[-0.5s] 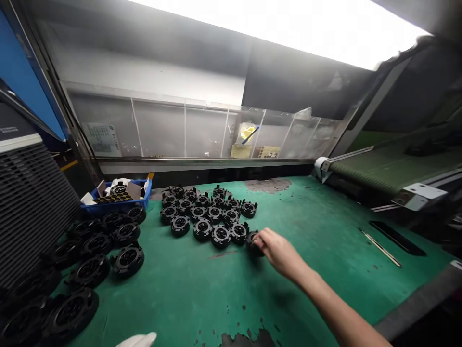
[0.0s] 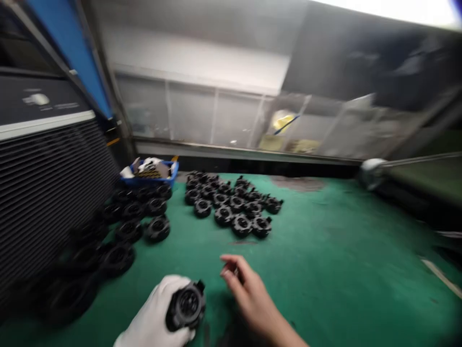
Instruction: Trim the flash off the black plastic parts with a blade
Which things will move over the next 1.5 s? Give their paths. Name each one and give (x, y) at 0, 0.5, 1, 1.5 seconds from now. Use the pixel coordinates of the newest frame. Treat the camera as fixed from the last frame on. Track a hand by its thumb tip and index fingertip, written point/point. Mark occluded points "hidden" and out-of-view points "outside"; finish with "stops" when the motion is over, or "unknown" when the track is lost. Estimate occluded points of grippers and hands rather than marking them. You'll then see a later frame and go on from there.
round black plastic part: (187, 306) (196, 299) (197, 311) (198, 310)
thin metal trimming blade: hidden (239, 271) (210, 291) (207, 295)
left hand: (189, 334)/(193, 289) (204, 345)/(198, 266) outside/(202, 267) outside/(202, 269)
right hand: (226, 276)/(219, 266) (247, 287)/(238, 267) (222, 288)/(213, 287) (220, 287)/(210, 290)

